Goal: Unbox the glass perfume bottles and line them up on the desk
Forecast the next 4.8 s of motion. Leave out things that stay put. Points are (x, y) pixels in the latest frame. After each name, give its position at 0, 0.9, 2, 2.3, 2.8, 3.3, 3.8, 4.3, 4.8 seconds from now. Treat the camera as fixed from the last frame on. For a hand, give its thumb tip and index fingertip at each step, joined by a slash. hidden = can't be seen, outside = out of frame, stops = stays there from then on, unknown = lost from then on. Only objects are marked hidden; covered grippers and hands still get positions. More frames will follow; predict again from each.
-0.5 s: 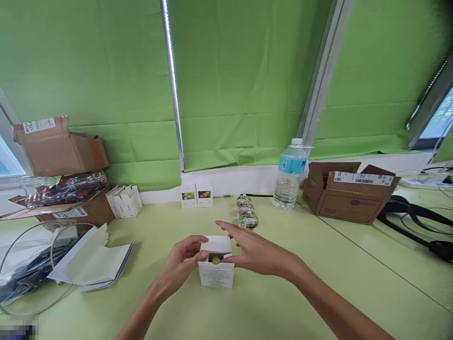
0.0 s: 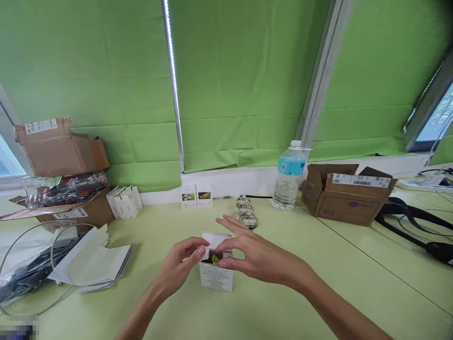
white perfume box with yellow picture: (216, 269) (218, 269) (211, 254) (212, 255) (213, 257) (205, 250) (199, 245) (187, 238) (188, 241)
glass perfume bottle: hidden hidden hidden hidden hidden hidden (216, 246) (220, 245) (223, 258)
gold bottle cap: (215, 258) hidden hidden hidden hidden (226, 246) (227, 240) (234, 235) (229, 246)
left hand: (206, 248)/(211, 247) (213, 268)/(199, 254) (195, 267)/(207, 246) (192, 268)/(208, 247) (195, 268)/(208, 248) (190, 261)/(200, 242) (183, 258)/(192, 239) (176, 251)/(179, 237) (219, 266)/(214, 246)
right hand: (223, 265)/(218, 261) (224, 252)/(218, 260) (220, 254)/(216, 255) (218, 261)/(212, 256) (221, 267)/(215, 245) (221, 254)/(218, 252) (222, 243)/(224, 248) (232, 240)/(237, 242) (232, 250)/(234, 251)

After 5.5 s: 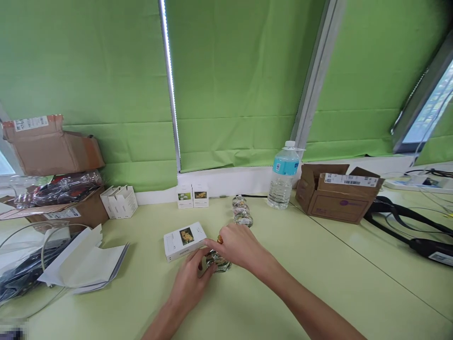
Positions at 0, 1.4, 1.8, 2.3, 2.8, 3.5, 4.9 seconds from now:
glass perfume bottle: (217, 261) (209, 254) (208, 255) (210, 255) (210, 254) (209, 250) (244, 229)
gold bottle cap: (220, 240) (227, 256) stops
small gold spray nozzle: hidden (210, 243) (209, 242) (219, 235) (231, 252) hidden hidden
left hand: (212, 265)/(213, 251) (206, 260)/(205, 247) (206, 259)/(205, 248) (205, 260)/(205, 247) (206, 260)/(204, 248) (205, 256)/(204, 246) (204, 256)/(204, 255)
right hand: (206, 240)/(228, 253) (221, 251)/(222, 244) (210, 245)/(207, 246) (223, 235)/(220, 242) (242, 256)/(243, 264) (215, 257)/(211, 244) (248, 225)/(252, 224)

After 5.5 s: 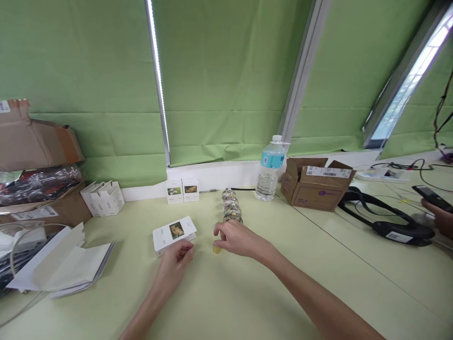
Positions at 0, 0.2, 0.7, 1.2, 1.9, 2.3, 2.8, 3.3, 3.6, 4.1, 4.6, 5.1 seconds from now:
gold bottle cap: (217, 247) (215, 241) (226, 227) (223, 233) (224, 232) hidden hidden hidden (227, 231) stops
small gold spray nozzle: hidden hidden (221, 245) (221, 245) (221, 245) (221, 245) (221, 245) (227, 240) (230, 237) (235, 232) stops
right hand: (217, 244)/(217, 239) (218, 245)/(218, 245) (234, 229)/(230, 232) (235, 229)/(229, 233) (229, 233)/(225, 233) (232, 230)/(229, 234) (223, 234)/(223, 236) (239, 243)/(234, 249) (241, 242)/(236, 248) (242, 236)/(237, 237) (243, 235)/(241, 238) (241, 234)/(235, 235)

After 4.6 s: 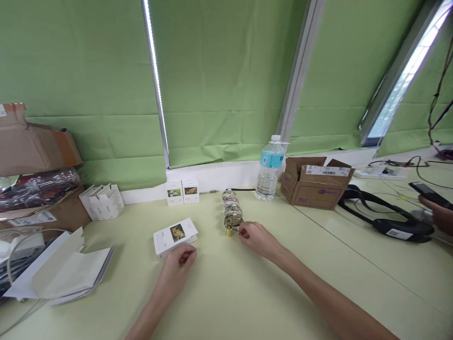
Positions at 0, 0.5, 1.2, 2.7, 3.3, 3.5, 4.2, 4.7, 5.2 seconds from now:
white perfume box with yellow picture: (175, 236) (175, 236) (175, 236) hidden (197, 244) (198, 244) (179, 238) stops
white cardboard insert: hidden hidden hidden hidden (214, 228) (215, 232) (218, 237) (215, 239) (215, 260)
right hand: (245, 236)/(242, 239) (243, 235)/(237, 236) (243, 235)/(243, 243) (222, 250)/(215, 238) (224, 237)/(226, 249) (229, 232)/(228, 240) (240, 221)/(237, 227) (234, 226)/(229, 231) (232, 228)/(222, 230)

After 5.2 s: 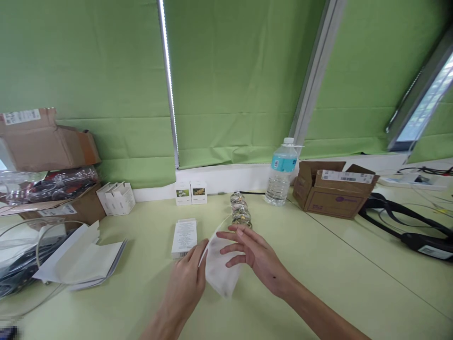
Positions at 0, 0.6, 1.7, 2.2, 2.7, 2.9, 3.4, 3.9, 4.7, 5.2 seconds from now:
white perfume box with yellow picture: (185, 237) (185, 237) (185, 237) (185, 237) (185, 237) (185, 237) (185, 237) (193, 246) (171, 233) (128, 198)
white cardboard insert: (222, 263) (196, 237) (159, 220) (89, 233) (84, 256) stops
left hand: (204, 257)/(211, 241) (176, 229)/(169, 226) (157, 229)/(149, 209) (75, 246)/(80, 227) (71, 253)/(82, 237) (65, 252)/(75, 238) (166, 259)/(167, 238) (190, 277)/(191, 255) (172, 247)/(170, 239) (135, 205)/(130, 204)
right hand: (240, 231)/(230, 232) (226, 251)/(222, 246) (223, 258)/(215, 255) (220, 261)/(214, 264) (218, 266)/(212, 270) (218, 267)/(212, 272) (213, 273)/(206, 267) (212, 272)/(207, 253) (212, 276)/(204, 261) (213, 278)/(205, 274)

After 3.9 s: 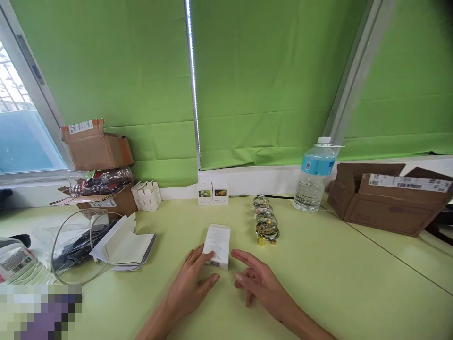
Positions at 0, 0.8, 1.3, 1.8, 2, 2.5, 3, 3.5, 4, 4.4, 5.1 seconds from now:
white perfume box with yellow picture: (217, 246) (198, 231) (157, 195) stops
white perfume box with green picture: (205, 195) (205, 195) (205, 195) (205, 195) (205, 195) (206, 194) (210, 208) (229, 242) (233, 257) (231, 245) (232, 244)
left hand: (215, 275)/(216, 254) (198, 244)/(195, 237) (163, 202)/(158, 202) unknown
right hand: (238, 273)/(232, 254) (239, 277)/(229, 262) (239, 279)/(230, 275) (238, 283)/(230, 275) (238, 285)/(229, 276) (239, 285)/(230, 278) (240, 280)/(231, 272) (249, 259)/(239, 241) (252, 255)/(235, 246) (240, 243)/(231, 239) (243, 245)/(248, 248)

